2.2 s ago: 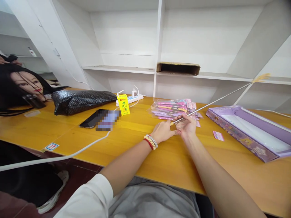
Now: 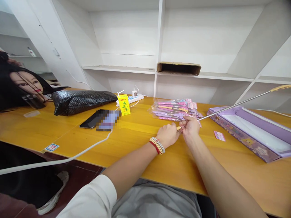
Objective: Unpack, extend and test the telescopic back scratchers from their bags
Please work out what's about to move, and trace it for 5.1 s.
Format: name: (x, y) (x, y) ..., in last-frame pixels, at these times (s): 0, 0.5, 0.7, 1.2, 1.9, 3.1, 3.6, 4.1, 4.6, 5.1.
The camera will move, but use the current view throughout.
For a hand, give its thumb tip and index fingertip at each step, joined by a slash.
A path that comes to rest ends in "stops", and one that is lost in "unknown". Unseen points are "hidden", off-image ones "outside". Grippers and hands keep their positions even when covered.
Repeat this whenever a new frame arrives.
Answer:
telescopic back scratcher with yellow claw: (234, 105) (233, 104) (243, 105) (244, 102) (238, 106) (222, 100) (222, 105) (198, 118) (188, 121) (172, 128)
yellow handle sleeve: (178, 128) (175, 125) (176, 127) (178, 127) (168, 118) hidden (126, 119) stops
left hand: (183, 130)/(174, 129) (181, 133)/(174, 126) (181, 133)/(176, 128) (185, 130)/(174, 131) (170, 120)/(168, 122) (138, 114)/(134, 113) (165, 121)/(159, 123) (151, 112)/(144, 119) (153, 115)/(145, 120) (172, 130)/(165, 125)
right hand: (184, 117)/(192, 122) (184, 114)/(185, 120) (183, 114)/(188, 123) (184, 115)/(193, 120) (199, 113)/(203, 121) (182, 115)/(179, 126) (199, 109)/(193, 111) unknown

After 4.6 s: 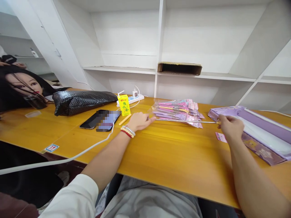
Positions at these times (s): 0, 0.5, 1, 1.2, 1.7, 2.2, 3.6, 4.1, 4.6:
telescopic back scratcher with yellow claw: (189, 122) (172, 129) (175, 126) (175, 127) (170, 128) (139, 113) (132, 116) (130, 118) (130, 118)
left hand: (153, 116)/(145, 120) (172, 131)/(165, 126) (167, 129)/(160, 130) (168, 130)/(161, 131) (165, 129)/(165, 129) (139, 114)/(136, 116) (132, 118)/(129, 116) (154, 118)/(152, 113) (162, 125)/(161, 117)
right hand: (222, 117)/(220, 120) (177, 130)/(181, 132) (186, 119)/(187, 127) (186, 118)/(187, 126) (187, 121)/(175, 126) (184, 122)/(179, 131) (183, 123)/(183, 115) stops

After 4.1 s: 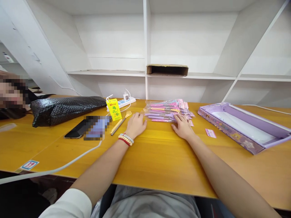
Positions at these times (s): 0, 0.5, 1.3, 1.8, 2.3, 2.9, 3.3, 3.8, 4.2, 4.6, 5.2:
purple telescopic back scratcher: hidden hidden (164, 121) (164, 120) (164, 114) (171, 124) (171, 125) (172, 124) (173, 124) (173, 124) (164, 119)
clear plastic bag with label: hidden hidden (168, 121) (169, 120) (169, 111) (177, 122) (181, 120) (184, 120) (188, 118) (189, 115) (194, 114)
left hand: (146, 121)/(144, 116) (154, 127)/(153, 119) (154, 126)/(151, 119) (152, 124)/(151, 120) (153, 123)/(153, 124) (165, 131)/(165, 132) (163, 126)/(163, 126) (163, 129)/(163, 127) (162, 131)/(162, 132) (163, 131)/(161, 135) (146, 121)/(150, 119)
right hand: (174, 124)/(174, 115) (174, 122)/(174, 115) (179, 118)/(178, 117) (181, 117)/(179, 117) (176, 120)/(177, 115) (164, 126)/(165, 128) (170, 123)/(172, 125) (171, 122)/(173, 124) (173, 121)/(176, 123) (178, 116)/(175, 120) (198, 111)/(195, 113)

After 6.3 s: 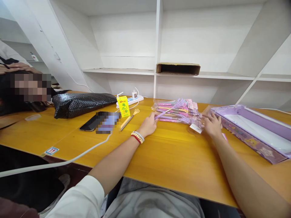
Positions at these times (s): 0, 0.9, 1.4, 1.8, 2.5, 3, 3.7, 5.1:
purple telescopic back scratcher: (169, 110) (177, 120) (171, 135) (170, 130) (168, 130) (173, 126) (174, 121) (212, 116)
left hand: (157, 119)/(157, 116) (175, 133)/(170, 135) (171, 124)/(166, 131) (168, 120)/(168, 123) (169, 122)/(170, 123) (173, 128)/(172, 131) (170, 124)/(169, 127) (155, 118)/(153, 123)
right hand: (203, 118)/(202, 116) (175, 125)/(174, 125) (170, 133)/(169, 133) (170, 135)/(168, 131) (169, 133)/(172, 134) (177, 124)/(176, 127) (186, 116)/(187, 120) outside/(278, 118)

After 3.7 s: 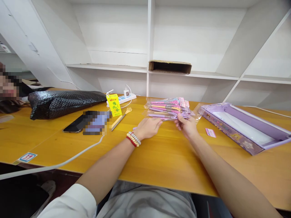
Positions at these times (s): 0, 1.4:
purple telescopic back scratcher: (166, 119) (202, 114)
left hand: (162, 123)/(161, 125) (147, 117)/(146, 122)
right hand: (178, 114)/(179, 118) (273, 110)/(258, 115)

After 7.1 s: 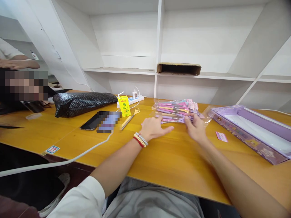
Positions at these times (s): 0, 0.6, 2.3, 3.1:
purple telescopic back scratcher: (175, 121) (182, 120) (175, 125) (173, 125)
left hand: (171, 127)/(160, 122) (173, 126)/(170, 126) (177, 129)/(171, 128) (173, 127)/(171, 124)
right hand: (187, 117)/(187, 118) (188, 116)/(187, 120) (175, 122)/(179, 131) (173, 114)/(181, 120)

